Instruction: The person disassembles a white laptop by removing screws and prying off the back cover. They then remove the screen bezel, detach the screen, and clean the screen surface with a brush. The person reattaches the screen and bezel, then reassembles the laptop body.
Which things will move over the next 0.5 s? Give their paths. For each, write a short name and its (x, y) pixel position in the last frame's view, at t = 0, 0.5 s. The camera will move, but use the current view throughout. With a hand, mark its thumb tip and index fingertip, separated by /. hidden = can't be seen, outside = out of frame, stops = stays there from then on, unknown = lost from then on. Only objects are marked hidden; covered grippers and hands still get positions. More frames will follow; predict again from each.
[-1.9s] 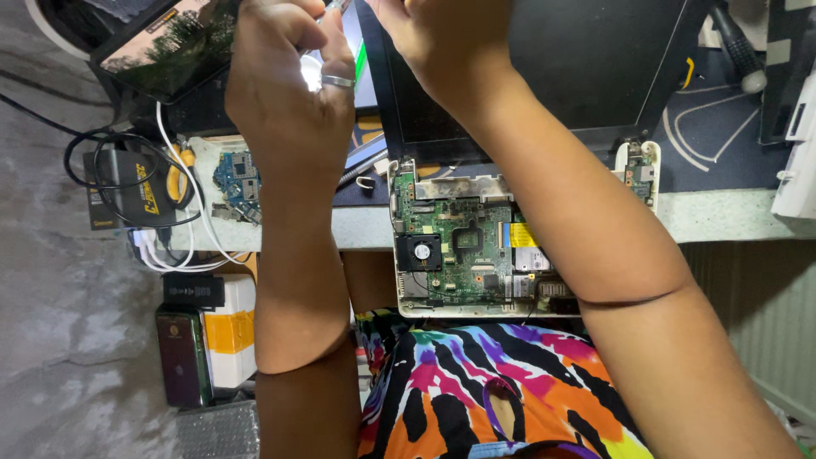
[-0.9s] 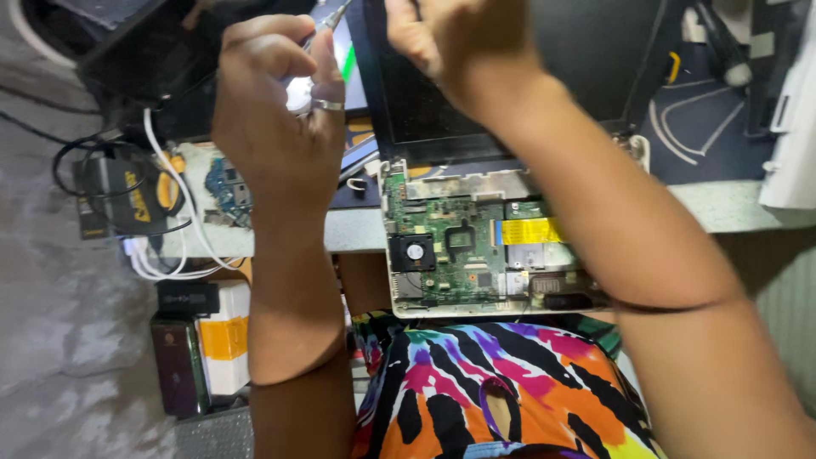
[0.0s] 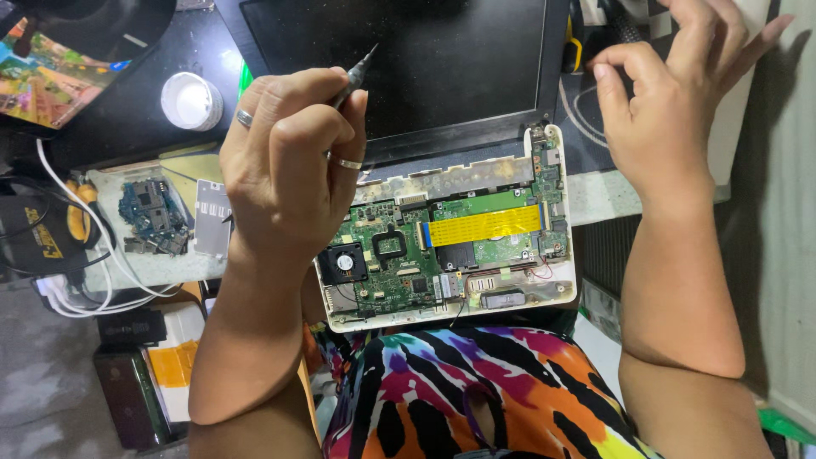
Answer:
left hand: (365, 86)/(336, 112) (346, 88)/(315, 115)
right hand: (611, 90)/(615, 92) (638, 78)/(628, 72)

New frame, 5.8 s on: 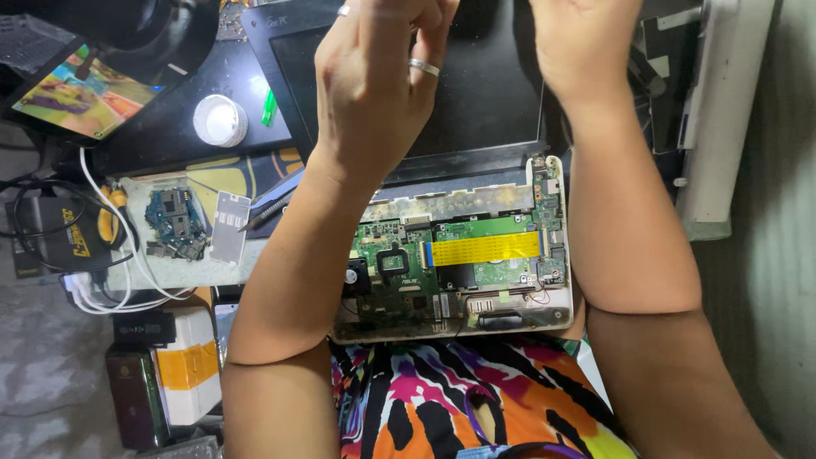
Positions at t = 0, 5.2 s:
left hand: (445, 8)/(428, 10) outside
right hand: outside/(547, 5) outside

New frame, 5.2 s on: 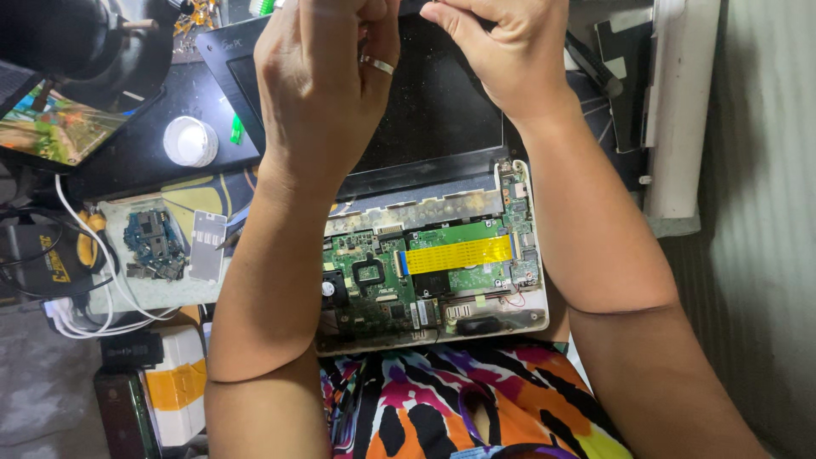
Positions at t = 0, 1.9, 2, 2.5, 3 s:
small precision screwdriver: hidden (353, 55) (346, 82) (383, 109) (379, 113)
left hand: (380, 15)/(371, 0) (366, 48)/(336, 64) (365, 75)/(327, 92) (399, 101)/(369, 126) (397, 108)/(365, 129)
right hand: (431, 14)/(438, 1) (612, 33)/(623, 10) (615, 87)/(615, 64) (558, 126)/(561, 115) (578, 119)/(569, 106)

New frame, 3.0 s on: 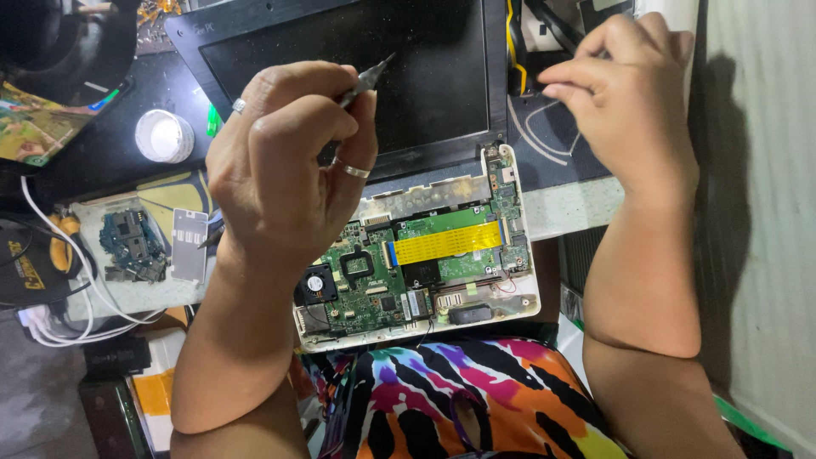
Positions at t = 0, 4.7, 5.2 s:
right hand: (564, 99)/(555, 86) outside outside

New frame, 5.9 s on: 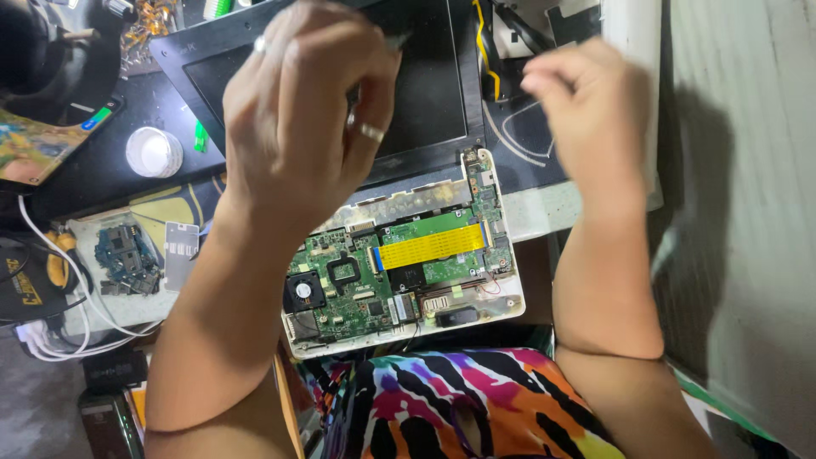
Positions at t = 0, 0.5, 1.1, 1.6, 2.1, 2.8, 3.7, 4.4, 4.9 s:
small precision screwdriver: (389, 48) (377, 85) (406, 162) hidden hidden hidden hidden hidden hidden
left hand: (368, 69)/(369, 59) (356, 103)/(359, 108) (414, 171)/(395, 173) (447, 221)/(443, 209) (448, 221)/(443, 211) (453, 217)/(444, 208) (467, 200)/(459, 186) (459, 202)/(451, 199) (462, 197)/(455, 185)
right hand: (532, 76)/(536, 58) (505, 97)/(508, 83) (511, 114)/(504, 96) (467, 174)/(468, 141) (461, 177)/(459, 146) (463, 176)/(460, 144) (464, 178)/(461, 143) (461, 180)/(462, 148) (462, 179)/(463, 150)

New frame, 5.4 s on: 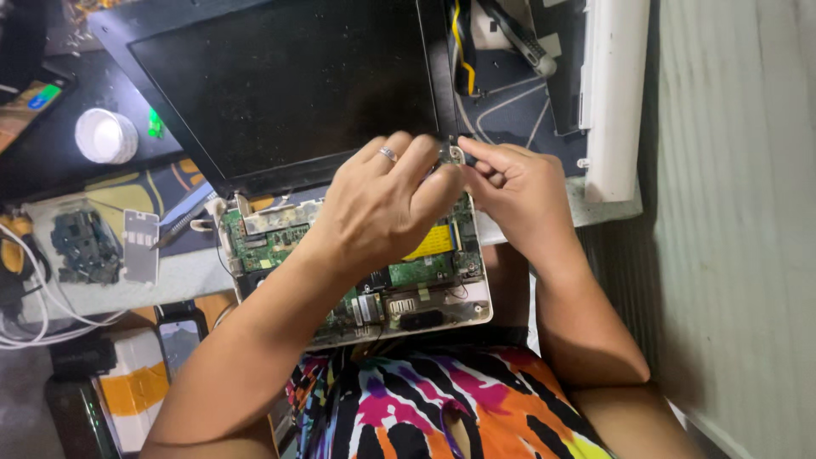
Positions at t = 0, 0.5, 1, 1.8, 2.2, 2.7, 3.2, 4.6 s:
left hand: (443, 193)/(441, 180) (447, 187)/(443, 175) (445, 188)/(438, 177) (433, 189)/(432, 171) (436, 188)/(434, 172) (450, 197)/(448, 183) (458, 194)/(451, 186) (372, 237)/(344, 250)
right hand: (457, 173)/(460, 138) (462, 171)/(462, 137) (461, 172)/(463, 138) (462, 172)/(467, 138) (458, 173)/(465, 137) (460, 174)/(466, 138) (462, 173)/(465, 137) (474, 138)/(466, 136)

